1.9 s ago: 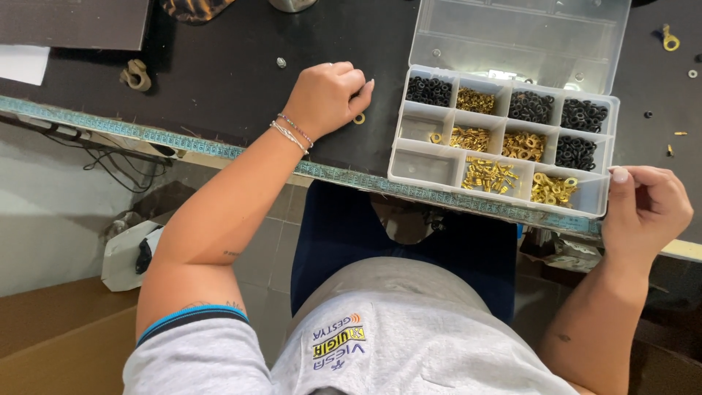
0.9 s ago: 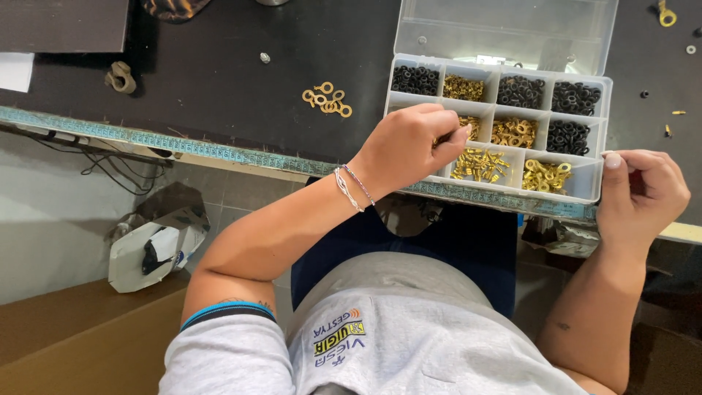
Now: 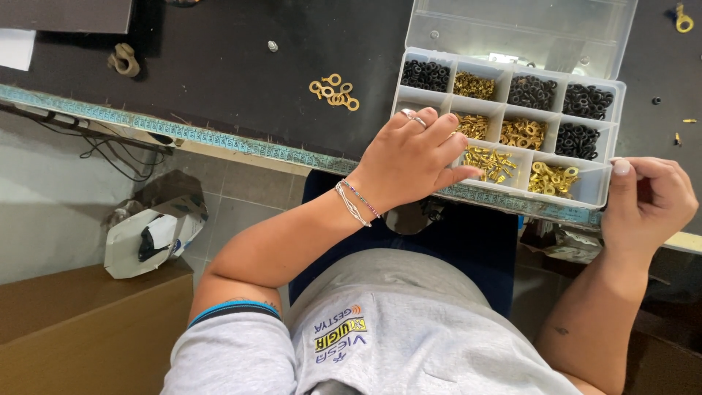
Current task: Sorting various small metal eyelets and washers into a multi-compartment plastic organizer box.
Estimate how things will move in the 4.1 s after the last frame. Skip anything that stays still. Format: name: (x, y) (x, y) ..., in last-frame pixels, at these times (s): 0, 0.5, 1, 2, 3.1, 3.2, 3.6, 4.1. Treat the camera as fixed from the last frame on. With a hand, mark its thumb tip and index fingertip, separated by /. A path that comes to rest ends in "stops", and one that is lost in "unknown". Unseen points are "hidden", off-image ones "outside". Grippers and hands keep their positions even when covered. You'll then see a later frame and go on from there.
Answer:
small bunch of brass ring terminals: (333, 92) (347, 101) (358, 98) (335, 107) hidden hidden hidden hidden
left hand: (478, 174)/(451, 145) (358, 112)/(355, 69) (331, 117)/(358, 103) (338, 133)/(340, 84) (392, 133)/(394, 132) (365, 121)/(359, 113) (327, 110)/(326, 109) (405, 134)/(411, 102)

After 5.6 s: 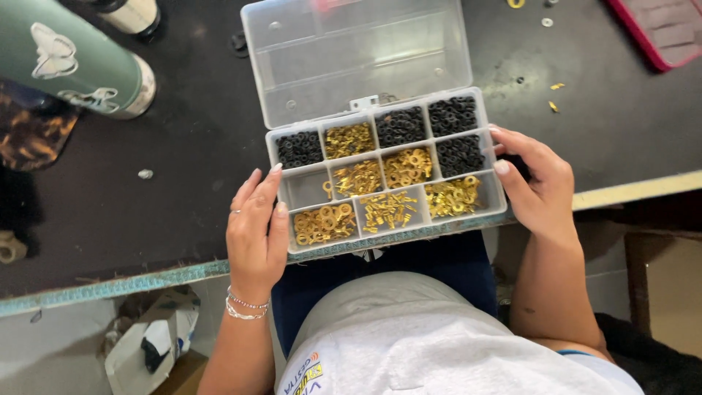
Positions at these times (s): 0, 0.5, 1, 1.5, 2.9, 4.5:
right hand: (500, 160)/(495, 134) (549, 122)/(562, 102) (560, 79)/(569, 71) (570, 80)/(569, 78) (554, 96)/(558, 86) (519, 85)/(525, 73)

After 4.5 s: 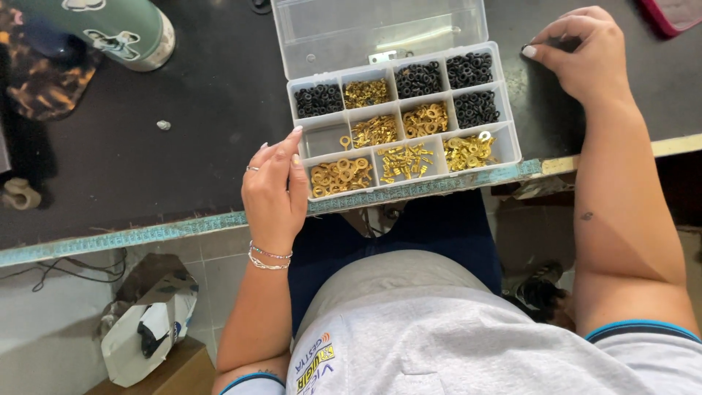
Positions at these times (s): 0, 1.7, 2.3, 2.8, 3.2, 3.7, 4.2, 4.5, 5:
clear plastic organizer box: (401, 115) (401, 115) (401, 115) (401, 115) (401, 116) (402, 107) (391, 140) (392, 131) (401, 111)
large brass ring terminal: hidden hidden (407, 113) (355, 126) (315, 135) stops
left hand: (292, 160)/(300, 132) (282, 158)/(283, 134) (407, 123)/(390, 130) (306, 130)/(303, 116) (293, 132)/(279, 94) (246, 150)/(241, 100) (327, 184)/(305, 142) (289, 67)/(229, 2) (295, 33)/(297, 23)

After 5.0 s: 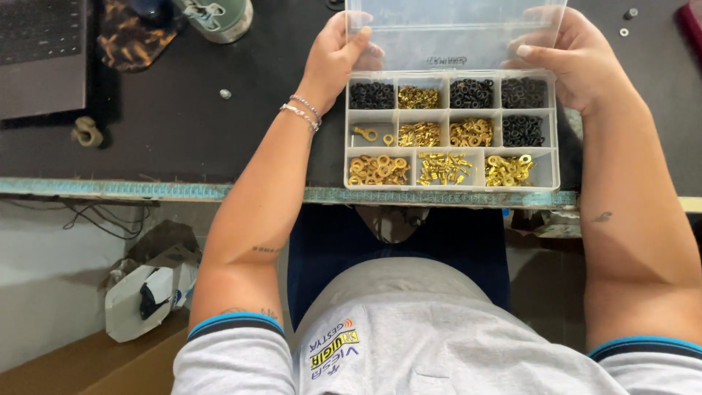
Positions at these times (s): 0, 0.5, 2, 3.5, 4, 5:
clear plastic organizer box: (452, 123) (453, 116) (449, 116) (448, 115) (446, 116) (446, 93)
left hand: (369, 34)/(372, 26) (360, 22)/(363, 6) (352, 121)/(375, 79) (364, 48)/(352, 21) (351, 16)/(340, 42) (334, 20)/(338, 42)
right hand: (516, 55)/(525, 27) (537, 30)/(554, 22) (581, 158)/(550, 101) (538, 56)/(549, 22) (542, 50)/(537, 42) (534, 76)/(526, 62)

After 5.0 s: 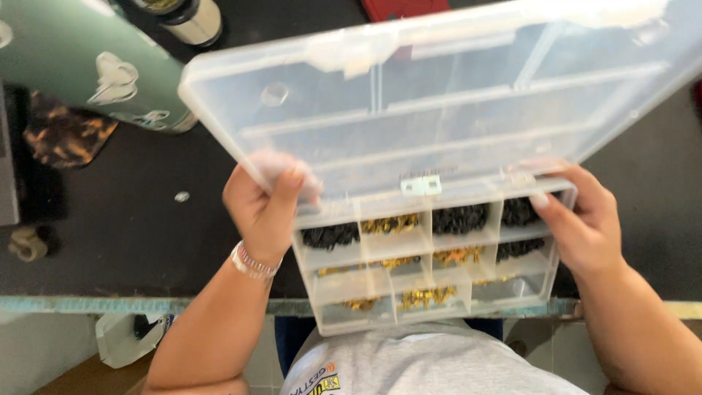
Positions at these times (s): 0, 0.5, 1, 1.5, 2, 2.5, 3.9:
clear plastic organizer box: (433, 236) (437, 235) (443, 243) (434, 222) (432, 272) (434, 312) (424, 295)
left hand: (295, 171)/(304, 180) (300, 202)/(285, 180) (273, 215)/(284, 202) (313, 140)/(319, 148) (301, 190)/(313, 158) (307, 325)/(313, 255) (264, 209)/(319, 187)
right hand: (536, 196)/(526, 172) (556, 214)/(555, 191) (549, 221)/(531, 200) (540, 181)/(523, 167) (584, 166)/(586, 134) (588, 259)/(587, 213) outside/(694, 46)

